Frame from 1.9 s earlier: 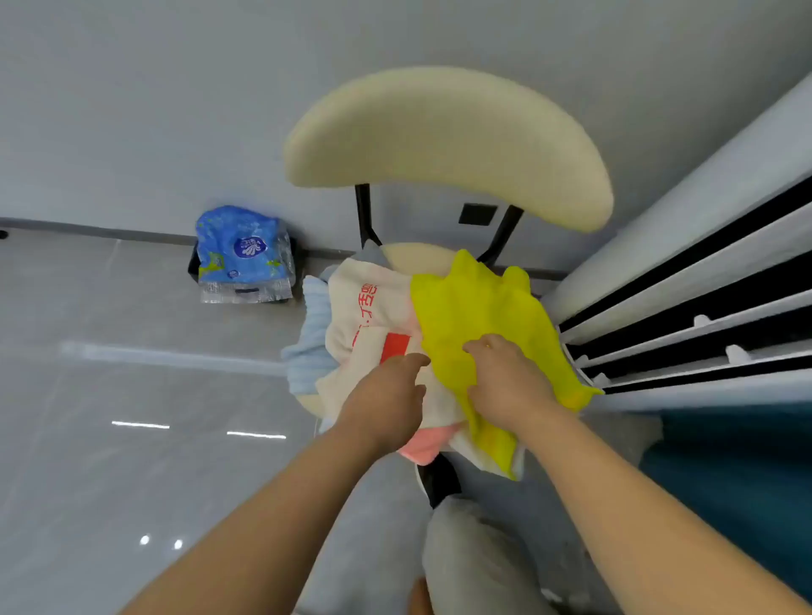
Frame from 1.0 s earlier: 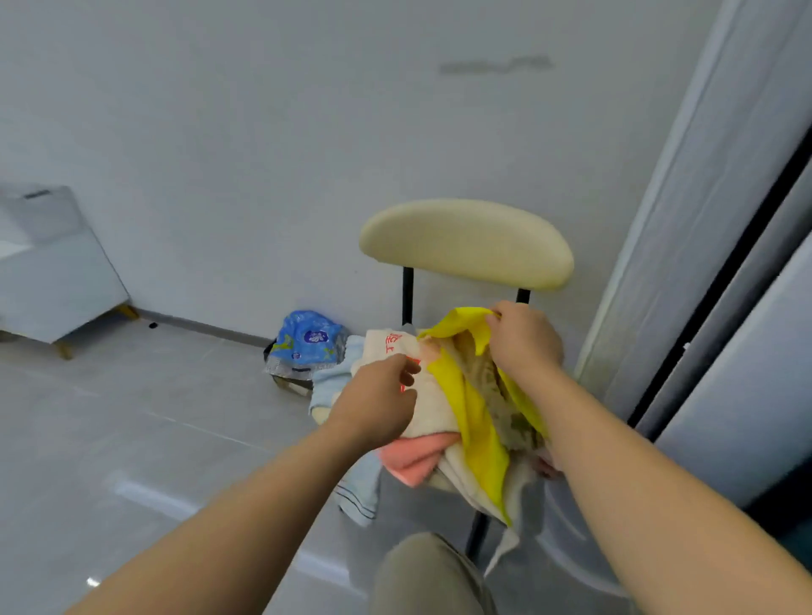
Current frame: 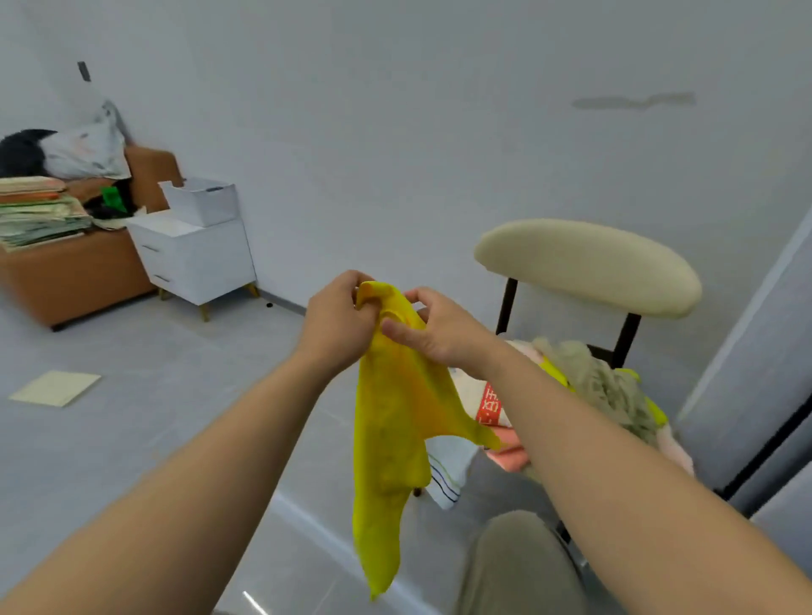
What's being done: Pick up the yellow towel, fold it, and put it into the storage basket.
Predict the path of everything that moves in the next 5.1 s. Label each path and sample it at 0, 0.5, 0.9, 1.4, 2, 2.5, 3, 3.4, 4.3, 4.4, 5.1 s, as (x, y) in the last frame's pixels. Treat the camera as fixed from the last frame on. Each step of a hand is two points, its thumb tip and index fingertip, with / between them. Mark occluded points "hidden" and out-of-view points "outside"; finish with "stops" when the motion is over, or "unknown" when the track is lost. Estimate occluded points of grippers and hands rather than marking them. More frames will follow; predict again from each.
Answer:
yellow towel: (400, 406) (315, 418) (315, 443) (341, 431) (365, 444) (345, 443) (353, 440) (351, 432) (322, 434) (319, 433) (318, 454)
left hand: (374, 297)/(380, 288) (290, 362)/(299, 367) (303, 387)/(308, 391) (316, 427)/(317, 417) (342, 429)/(337, 396) (340, 441)/(344, 423) (302, 463)/(296, 458) (269, 423)/(270, 424) (282, 400)/(282, 401) (291, 407)/(290, 400) (318, 427)/(320, 405)
right hand: (377, 325)/(392, 311) (339, 403)/(349, 423) (329, 414)/(329, 395) (373, 377)/(366, 387) (332, 384)/(336, 404) (342, 377)/(347, 396) (373, 369)/(380, 370) (420, 368)/(431, 368) (370, 391)/(370, 386) (355, 398)/(351, 381) (324, 409)/(329, 417)

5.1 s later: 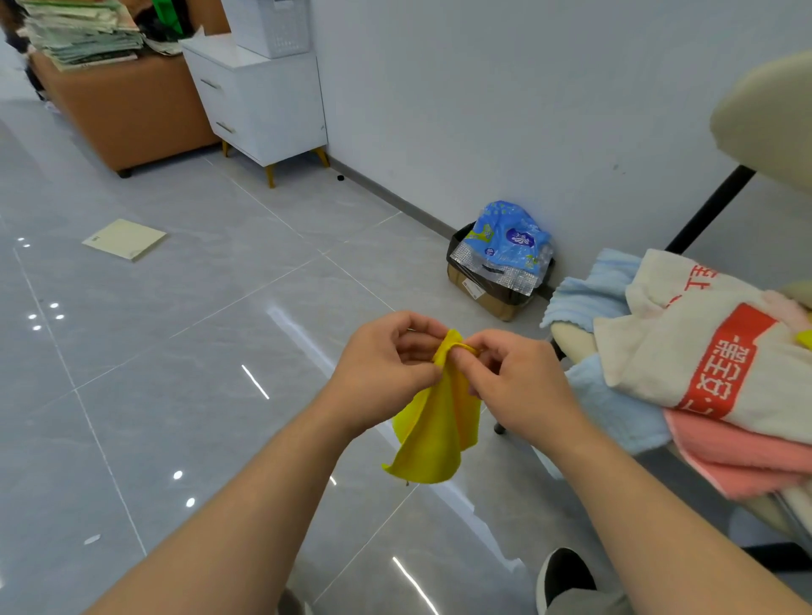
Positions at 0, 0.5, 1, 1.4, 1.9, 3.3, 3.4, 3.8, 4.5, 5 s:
yellow towel: (435, 416) (414, 401) (416, 374) (439, 390) (445, 393) (431, 436) (433, 439) (451, 427) (460, 405) (464, 400)
left hand: (438, 375)/(446, 340) (414, 341)/(418, 319) (375, 324)/(375, 319) (392, 348)/(399, 338) (384, 354)/(393, 344) (437, 383)/(430, 361) (443, 382)/(433, 365) (453, 392)/(441, 371) (455, 380)/(472, 355) (414, 406)/(416, 400)
right hand: (450, 348)/(457, 362) (455, 414)/(490, 427) (474, 362)/(497, 376) (516, 338)/(518, 340) (523, 376)/(503, 373) (438, 380)/(440, 371) (447, 372)/(450, 375) (457, 372)/(455, 369) (532, 315)/(527, 313) (557, 316)/(554, 316)

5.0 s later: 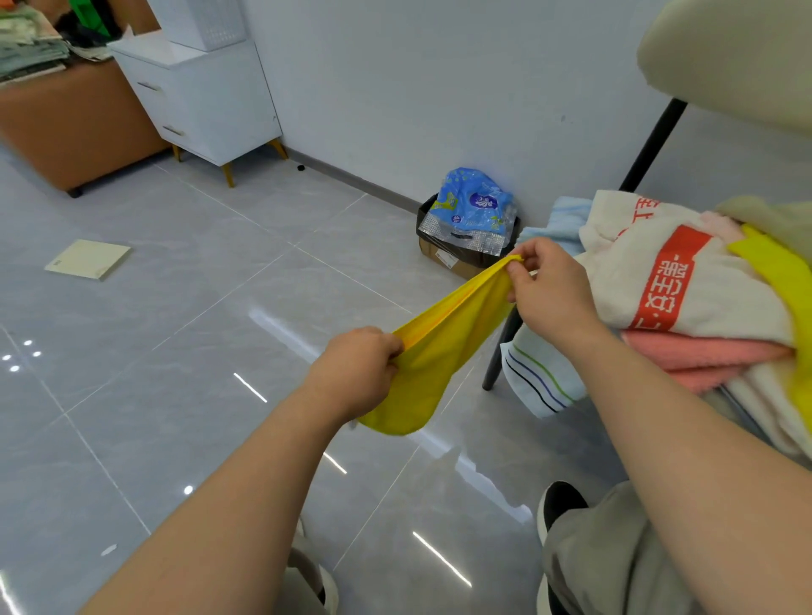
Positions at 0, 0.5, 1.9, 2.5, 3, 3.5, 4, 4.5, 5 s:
yellow towel: (438, 349) (432, 340) (419, 383) (476, 329) (471, 322) (453, 346) (435, 366) (443, 343) (452, 373)
left hand: (393, 362)/(394, 358) (357, 341)/(343, 348) (408, 314)/(397, 304) (415, 365)/(419, 333) (395, 336)/(387, 325) (406, 352)/(420, 336) (399, 310)/(387, 314) (323, 327)/(330, 318) (331, 374)/(335, 369)
right hand: (512, 259)/(508, 258) (536, 258)/(534, 256) (409, 320)/(414, 323) (493, 245)/(496, 257) (500, 244)/(501, 252) (453, 280)/(455, 281) (440, 307)/(449, 301) (542, 282)/(514, 277) (569, 316)/(561, 311)

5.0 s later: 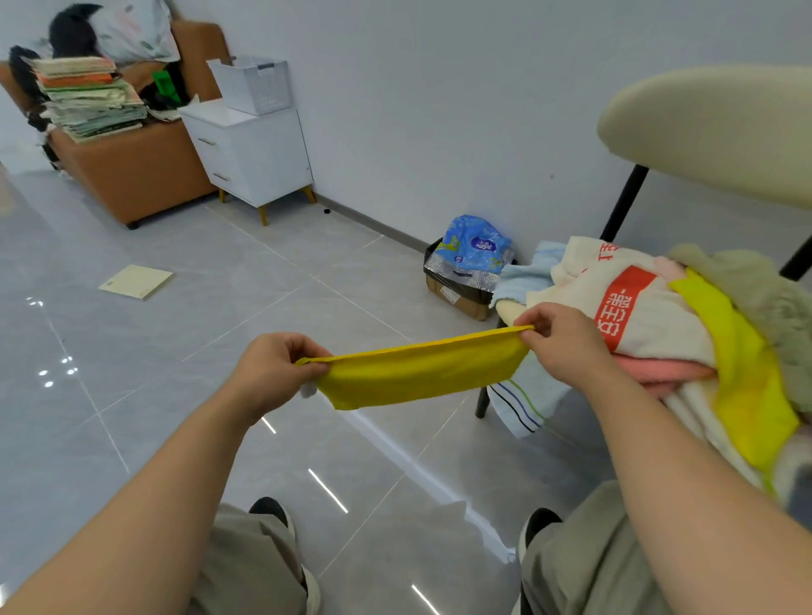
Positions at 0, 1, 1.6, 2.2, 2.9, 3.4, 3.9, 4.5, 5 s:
yellow towel: (421, 372) (430, 408) (416, 412) (418, 425) (411, 410) (422, 411) (430, 413) (418, 415) (419, 424)
left hand: (324, 365)/(328, 361) (332, 373)/(334, 369) (382, 382)/(400, 384) (423, 390)/(422, 382) (373, 384)/(378, 385) (381, 401)/(394, 381) (404, 400)/(402, 396) (385, 380)/(382, 381) (409, 382)/(402, 388)
right hand: (521, 332)/(513, 326) (523, 344)/(519, 354) (462, 405)/(432, 393) (418, 393)/(432, 392) (461, 361)/(491, 387) (478, 375)/(486, 384) (477, 362)/(470, 381) (449, 391)/(434, 360) (437, 407)/(433, 388)

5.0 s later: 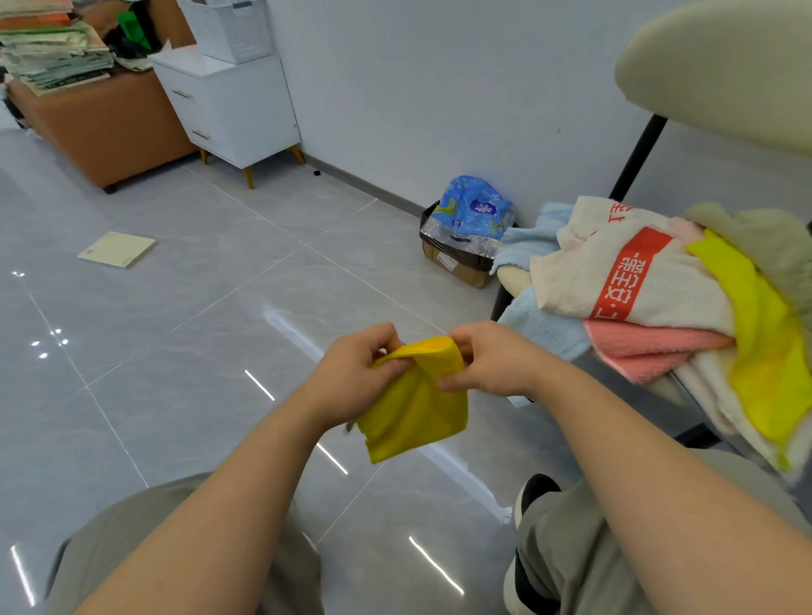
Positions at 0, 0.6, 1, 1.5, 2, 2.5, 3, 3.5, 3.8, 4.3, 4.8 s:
yellow towel: (416, 399) (410, 391) (407, 352) (418, 355) (418, 352) (419, 345) (423, 329) (429, 341) (417, 342) (375, 192) outside
left hand: (405, 356)/(397, 362) (395, 332)/(398, 332) (362, 297)/(360, 300) (361, 305)/(363, 307) (369, 335)/(369, 334) (369, 350)/(378, 338) (340, 333)/(343, 322) (335, 319)/(350, 327) (363, 324)/(353, 307) (322, 181)/(320, 186) outside
right hand: (435, 382)/(431, 361) (443, 384)/(448, 372) (462, 301)/(456, 309) (469, 292)/(469, 321) (459, 325)/(458, 318) (462, 332)/(460, 336) (505, 327)/(492, 310) (510, 349)/(490, 333) (483, 338)/(462, 333) (415, 188)/(418, 155) outside

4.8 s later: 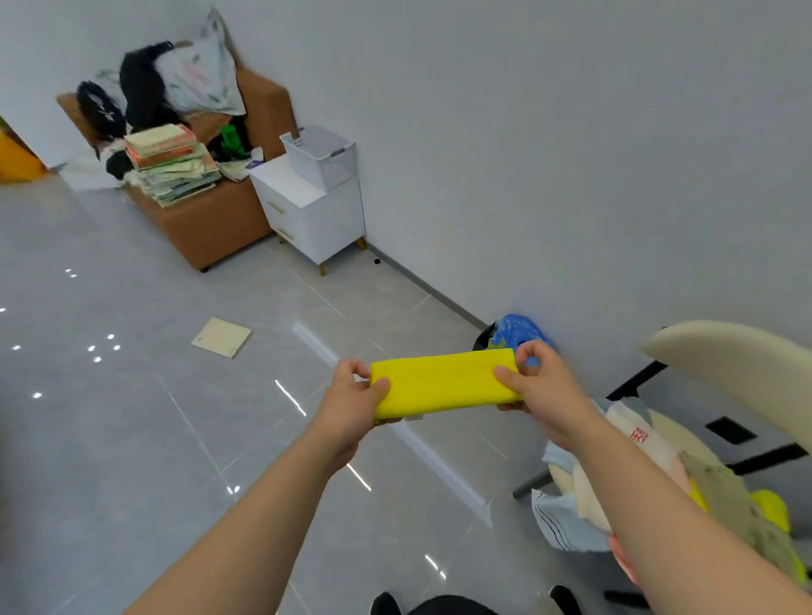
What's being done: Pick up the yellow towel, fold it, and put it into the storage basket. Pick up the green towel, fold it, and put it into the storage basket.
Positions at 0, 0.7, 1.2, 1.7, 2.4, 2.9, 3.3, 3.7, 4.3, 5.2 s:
yellow towel: (444, 383) (362, 239) (326, 136) (313, 101) (323, 143) (331, 168) (331, 173) (331, 175) (311, 107) hidden
left hand: (385, 382)/(374, 374) (329, 244)/(328, 236) (301, 142)/(301, 136) (295, 108)/(293, 101) (307, 142)/(310, 142) (320, 171)/(321, 176) (323, 173)/(321, 178) (327, 177)/(328, 184) (300, 109)/(301, 117) (367, 157)/(361, 163)
right hand: (493, 371)/(514, 366) (396, 232)/(387, 220) (351, 121)/(343, 116) (335, 91)/(330, 90) (334, 142)/(334, 145) (342, 158)/(342, 163) (342, 164)/(343, 167) (343, 165)/(345, 172) (323, 101)/(326, 106) (368, 180)/(374, 185)

